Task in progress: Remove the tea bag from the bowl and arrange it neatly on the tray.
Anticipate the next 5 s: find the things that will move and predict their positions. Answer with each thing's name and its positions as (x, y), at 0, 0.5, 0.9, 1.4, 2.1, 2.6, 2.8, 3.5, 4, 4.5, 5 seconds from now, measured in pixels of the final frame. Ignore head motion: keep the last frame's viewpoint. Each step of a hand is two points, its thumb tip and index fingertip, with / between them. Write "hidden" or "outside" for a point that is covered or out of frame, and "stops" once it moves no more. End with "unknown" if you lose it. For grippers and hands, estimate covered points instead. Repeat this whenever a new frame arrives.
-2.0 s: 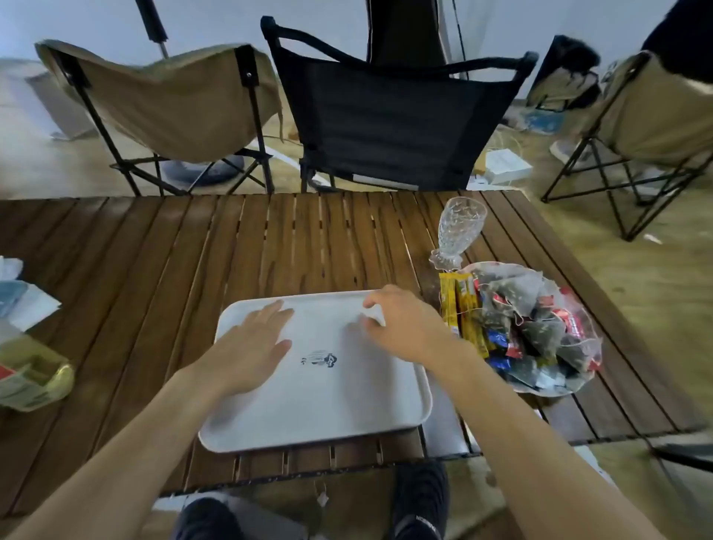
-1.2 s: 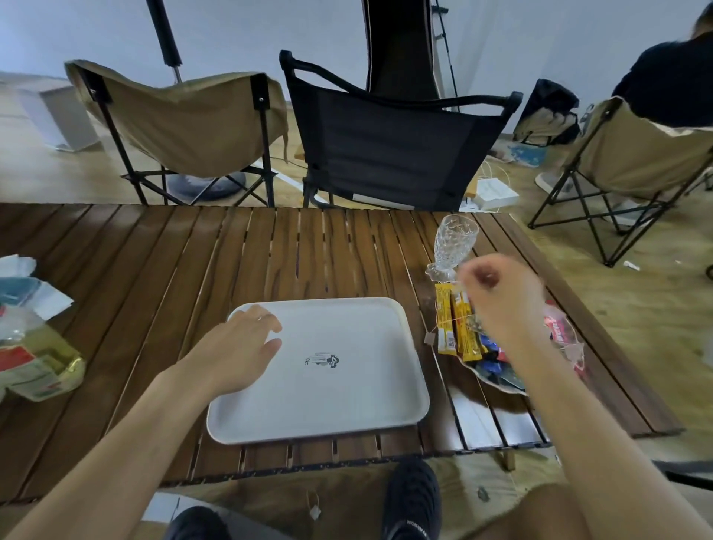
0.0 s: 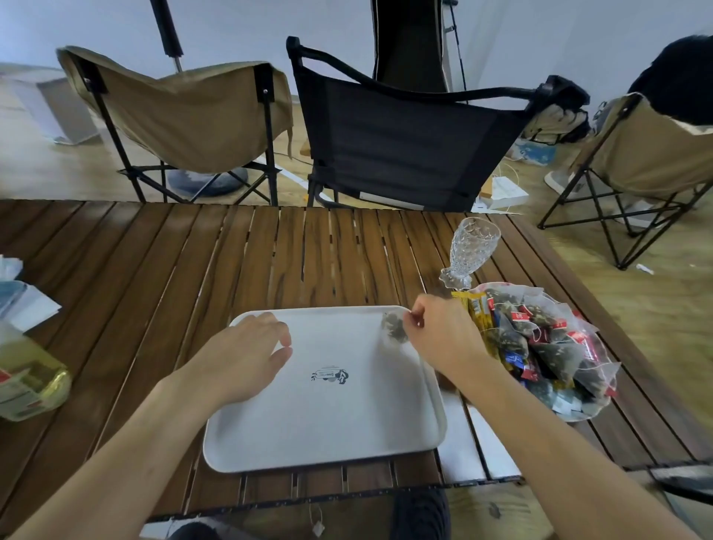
pyramid tea bag with red tag: hidden hidden (554, 277) (359, 351) (342, 342) (373, 322) (375, 321) (384, 323) stops
pyramid tea bag with red tag: hidden hidden (562, 309) (380, 365) (398, 367) (403, 369) (402, 369) (411, 369) (388, 371) (357, 354) (356, 327)
left hand: (290, 342)/(290, 341) (292, 340)/(296, 339) (289, 338)/(292, 338) (276, 348)/(285, 348) (337, 351)/(339, 311) (381, 329)/(361, 315) (386, 334)/(370, 315) (361, 328)/(370, 323) (324, 328)/(335, 330) (362, 374)/(343, 338) (345, 331)/(337, 332)
right hand: (407, 311)/(416, 322) (537, 315)/(546, 303) (579, 286)/(567, 281) (371, 341)/(367, 346) (399, 366)/(396, 346) (406, 360)/(392, 333) (408, 359)/(395, 333) (414, 351)/(403, 333) (393, 349)/(385, 344) (416, 324)/(415, 328) (410, 337)/(408, 338)

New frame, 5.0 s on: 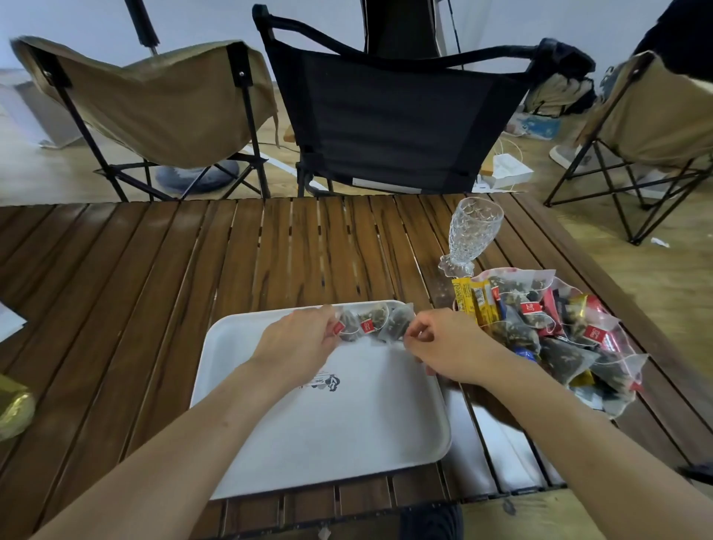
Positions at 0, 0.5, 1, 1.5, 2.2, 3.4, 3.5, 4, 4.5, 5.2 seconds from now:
pyramid tea bag with red tag: (346, 326) (361, 321) (361, 322) stops
pyramid tea bag with red tag: (533, 313) (533, 313) (533, 313) (498, 300) (444, 280) (306, 324) (317, 324) (326, 327) (338, 320) (338, 319)
pyramid tea bag with red tag: hidden hidden hidden hidden (471, 302) (412, 390) (413, 387) (410, 383) (412, 374) (419, 372)
left hand: (335, 331)/(327, 333) (350, 327)/(349, 323) (354, 335)/(349, 322) (326, 342)/(322, 323) (295, 335)/(294, 327) (293, 326)/(293, 327) (298, 325)/(303, 325) (316, 328)/(299, 325) (333, 332)/(323, 337) (290, 330)/(300, 331)
right hand: (407, 335)/(405, 336) (401, 343)/(395, 333) (400, 338)/(395, 335) (510, 280)/(522, 251) (472, 281)/(468, 282) (403, 388)/(403, 369) (401, 385)/(403, 368) (399, 376)/(402, 359) (408, 366)/(418, 356) (415, 362)/(419, 362)

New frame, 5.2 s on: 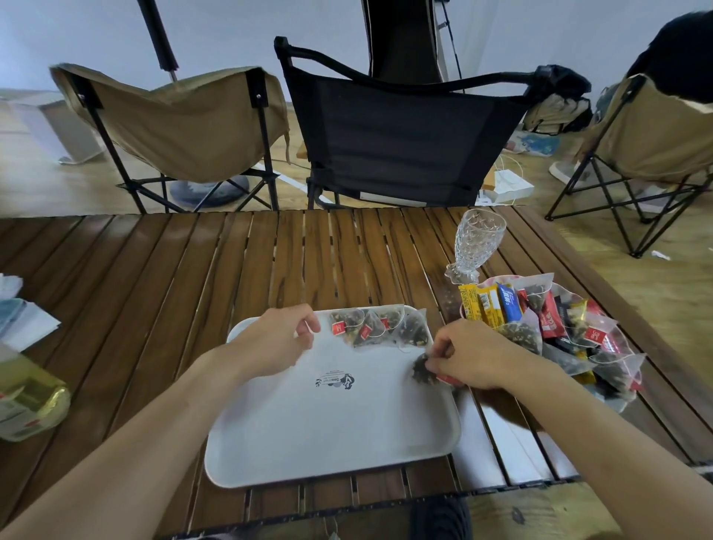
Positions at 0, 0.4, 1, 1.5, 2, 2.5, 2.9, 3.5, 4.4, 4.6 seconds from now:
pyramid tea bag with red tag: (429, 371) (329, 389) (322, 373) (310, 348) (338, 326) stops
pyramid tea bag with white tag: (521, 336) (521, 336) (521, 336) (521, 336) (521, 336) (521, 336) (521, 336) (521, 336) (361, 360) (341, 374)
left hand: (307, 332)/(316, 333) (276, 365)/(284, 355) (324, 360)/(310, 359) (323, 361)/(301, 331) (340, 338)/(338, 323) (341, 344)/(328, 318) (347, 338)/(323, 312) (338, 325)/(331, 315) (296, 354)/(306, 330) (288, 361)/(297, 343)
right hand: (425, 361)/(429, 362) (369, 344)/(377, 353) (399, 342)/(403, 344) (403, 345)/(406, 347) (406, 349)/(402, 337) (403, 353)/(400, 349) (398, 354)/(399, 346) (526, 316)/(520, 289) (372, 342)/(367, 339) (360, 343)/(354, 338)

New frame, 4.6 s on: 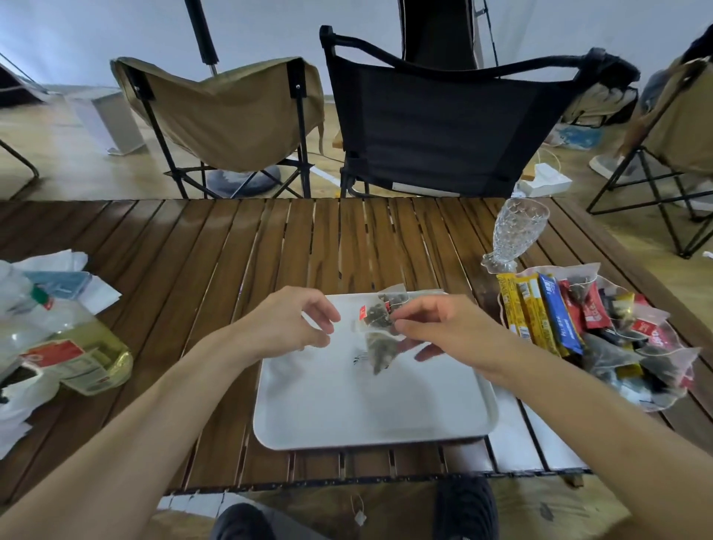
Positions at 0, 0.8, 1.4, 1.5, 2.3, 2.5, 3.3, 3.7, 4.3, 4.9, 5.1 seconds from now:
pyramid tea bag with white tag: (382, 351) (334, 367) (352, 304) (352, 308) (357, 307) stops
pyramid tea bag with dark leaves: (579, 283) (579, 283) (579, 283) (579, 283) (579, 283) (579, 283) (575, 278) (552, 269) (386, 359) (354, 356) (337, 346)
left hand: (329, 338)/(338, 321) (337, 366)/(319, 369) (358, 307)/(346, 296) (350, 316)/(339, 295) (365, 326)/(347, 324) (356, 319)/(343, 323) (362, 310)/(351, 316) (358, 312)/(356, 318) (299, 325)/(307, 332) (359, 373)/(333, 345) (329, 356)/(315, 352)
right hand: (401, 323)/(395, 319) (419, 365)/(419, 355) (432, 352)/(435, 349) (433, 350)/(435, 346) (434, 347)/(431, 334) (442, 341)/(436, 335) (583, 284)/(581, 269) (560, 266)/(561, 264) (389, 329)/(395, 332) (432, 326)/(430, 333) (432, 326)/(433, 332)

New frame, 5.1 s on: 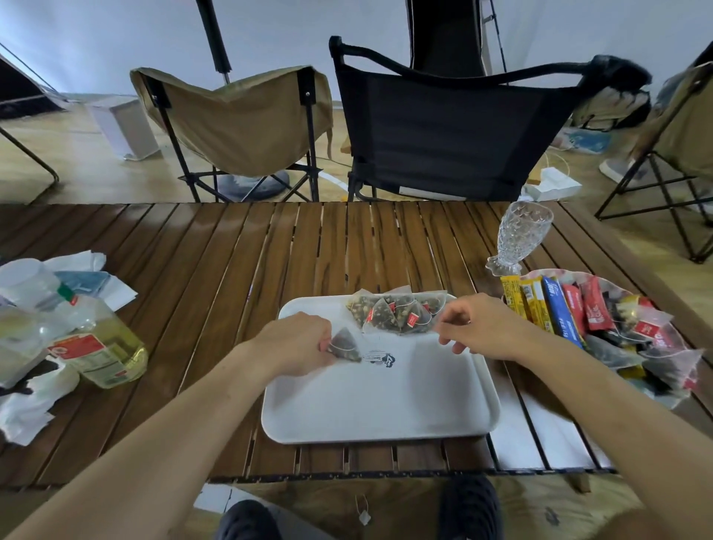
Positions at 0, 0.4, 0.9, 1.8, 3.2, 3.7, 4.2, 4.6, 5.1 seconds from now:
pyramid tea bag with dark leaves: (343, 345) (334, 314) (347, 314) stops
pyramid tea bag with red tag: (646, 327) (646, 327) (646, 327) (646, 327) (382, 353) (355, 357) (297, 301) (314, 316) (323, 311)
left hand: (336, 354)/(322, 350) (331, 323)/(316, 314) (335, 315)/(327, 315) (342, 300)/(337, 288) (307, 301)/(311, 303) (356, 369)/(358, 344) (291, 289)/(293, 292) (304, 306)/(305, 282) (319, 324)/(314, 292)
right hand: (436, 327)/(437, 332) (451, 331)/(452, 335) (441, 336)/(440, 332) (453, 323)/(456, 329) (391, 336)/(386, 335) (410, 309)/(407, 311) (409, 316)/(406, 318) (414, 314)/(409, 317) (428, 336)/(428, 339)

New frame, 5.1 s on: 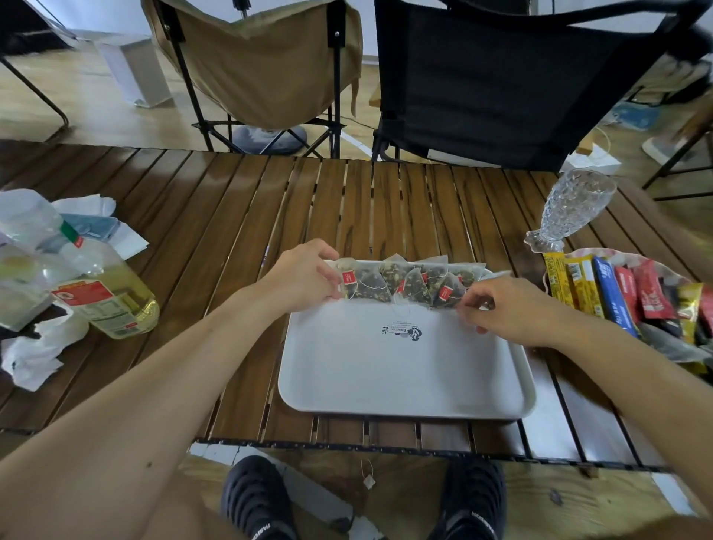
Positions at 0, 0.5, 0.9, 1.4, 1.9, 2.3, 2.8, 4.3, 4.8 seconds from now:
pyramid tea bag with dark leaves: (672, 344) (672, 344) (672, 344) (672, 344) (670, 364) (666, 353) (392, 333) (334, 280) (334, 283)
left hand: (341, 290)/(337, 256) (339, 291)/(345, 285) (356, 294)/(365, 296) (447, 275)/(457, 281) (440, 278)/(454, 283) (404, 264)/(414, 268) (312, 267)/(320, 269) (338, 286)/(333, 265) (332, 291)/(322, 259)
right hand: (459, 311)/(458, 315) (461, 313)/(461, 317) (462, 311)/(462, 315) (644, 323)/(660, 319) (632, 377)/(646, 352) (665, 343)/(661, 338) (403, 313)/(405, 321) (452, 315)/(456, 324) (464, 312)/(469, 319)

